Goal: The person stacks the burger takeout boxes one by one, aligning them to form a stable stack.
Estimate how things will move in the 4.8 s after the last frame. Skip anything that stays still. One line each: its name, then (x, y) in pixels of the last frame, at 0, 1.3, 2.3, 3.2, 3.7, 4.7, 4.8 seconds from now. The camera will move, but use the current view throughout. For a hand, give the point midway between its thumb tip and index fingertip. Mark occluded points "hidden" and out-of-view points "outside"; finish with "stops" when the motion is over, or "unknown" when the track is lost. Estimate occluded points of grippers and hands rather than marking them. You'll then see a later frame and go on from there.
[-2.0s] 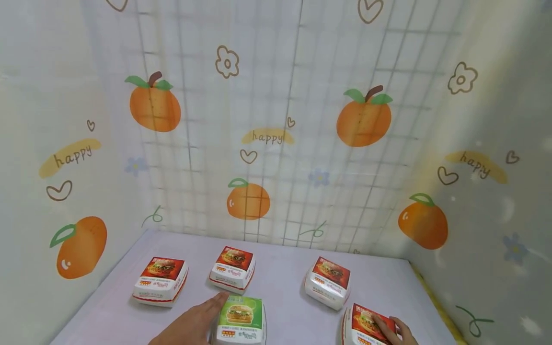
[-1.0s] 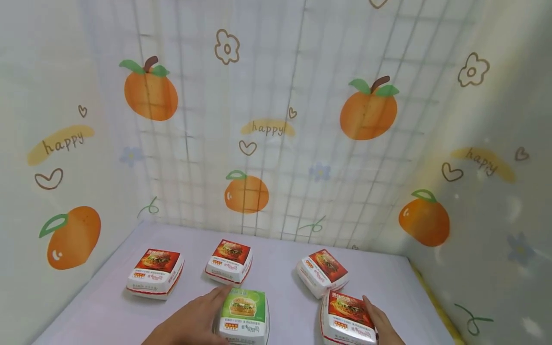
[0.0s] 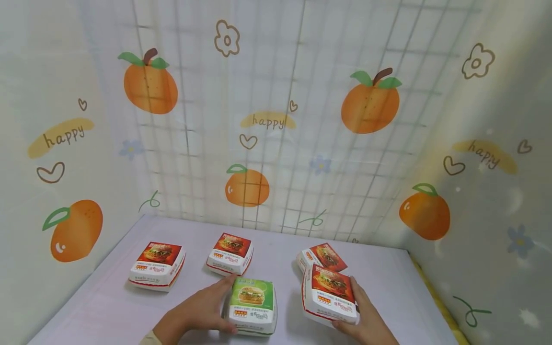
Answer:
green and white burger box: (252, 306) (257, 304) (266, 306) (266, 313) stops
red and white burger box: (331, 296) (299, 281) (283, 277) (274, 278) (271, 280) stops
left hand: (257, 293) (262, 292) (272, 287) (270, 285) (270, 281) stops
right hand: (355, 290) (324, 275) (310, 272) (301, 274) (299, 274) (298, 278) (299, 279)

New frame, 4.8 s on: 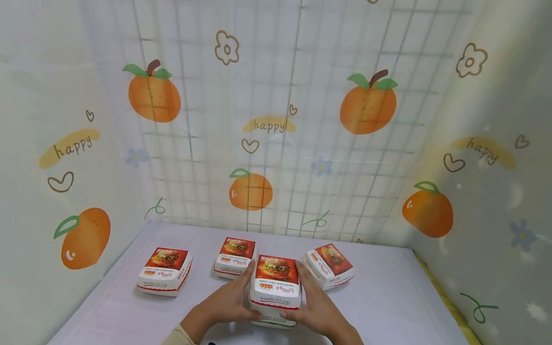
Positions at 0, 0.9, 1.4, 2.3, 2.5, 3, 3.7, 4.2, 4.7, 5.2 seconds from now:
red and white burger box: (329, 265) (329, 265) (329, 265) (329, 265) (329, 265) (329, 265) (325, 264) (324, 264) (324, 262) (325, 252)
right hand: (304, 279) (306, 279) (308, 279) (318, 274) (326, 272) (343, 264) (345, 266) (348, 266) (351, 263) (352, 255)

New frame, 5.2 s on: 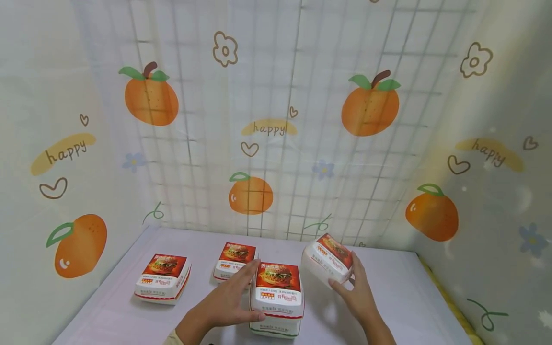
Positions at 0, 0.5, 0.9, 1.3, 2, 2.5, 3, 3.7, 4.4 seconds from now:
red and white burger box: (328, 259) (326, 252) (317, 247) (304, 254) (286, 258) (284, 262) (283, 267) stops
right hand: (355, 261) (351, 252) (344, 247) (334, 251) (318, 254) (318, 257) (317, 261) stops

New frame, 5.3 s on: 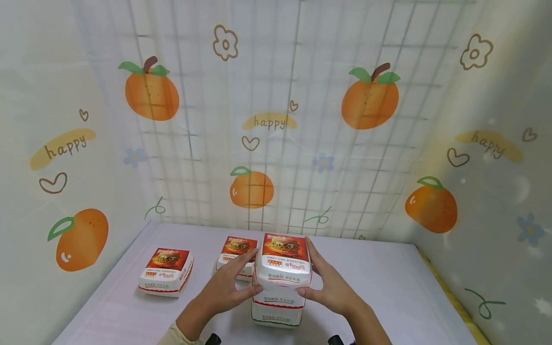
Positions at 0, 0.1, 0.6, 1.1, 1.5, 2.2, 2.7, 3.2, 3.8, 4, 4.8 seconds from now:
red and white burger box: (283, 261) (283, 261) (286, 263) (289, 264) (298, 275) stops
red and white burger box: (237, 254) (237, 254) (237, 254) (237, 254) (237, 254) (239, 256) (234, 256) (234, 255) (230, 243) (228, 235) (243, 208)
left hand: (278, 263) (279, 263) (278, 264) (264, 255) (256, 246) (254, 249) (247, 252) (245, 251) (239, 241) (236, 233) (248, 209)

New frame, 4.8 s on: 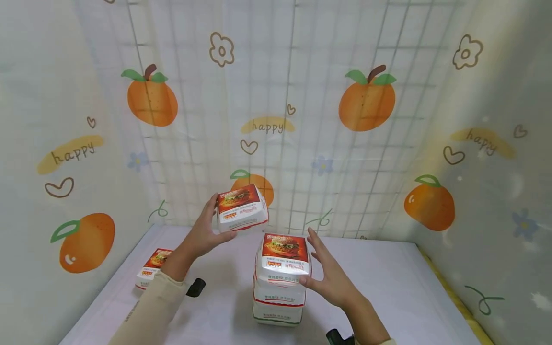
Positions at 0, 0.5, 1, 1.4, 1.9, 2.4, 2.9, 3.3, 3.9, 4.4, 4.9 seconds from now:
red and white burger box: (241, 209) (261, 214) (279, 223) (286, 228) (293, 229) (294, 230) (292, 237) (291, 241) (292, 246) stops
left hand: (247, 210) (264, 213) (282, 218) (288, 220) (294, 221) (295, 222) (292, 228) (292, 231) (293, 235) stops
right hand: (318, 248) (323, 251) (325, 250) (327, 247) (328, 239) (331, 237) (331, 244) (331, 247) (332, 250) stops

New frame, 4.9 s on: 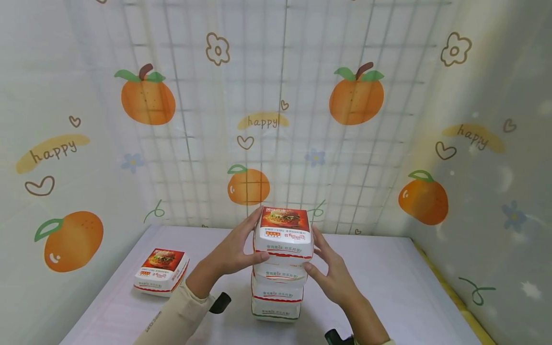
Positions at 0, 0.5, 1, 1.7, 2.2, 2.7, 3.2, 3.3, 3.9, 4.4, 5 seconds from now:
left hand: (284, 226) (285, 228) (284, 228) (282, 223) (282, 223) (282, 224) (283, 227) (283, 226) (282, 226) (280, 227) (257, 240)

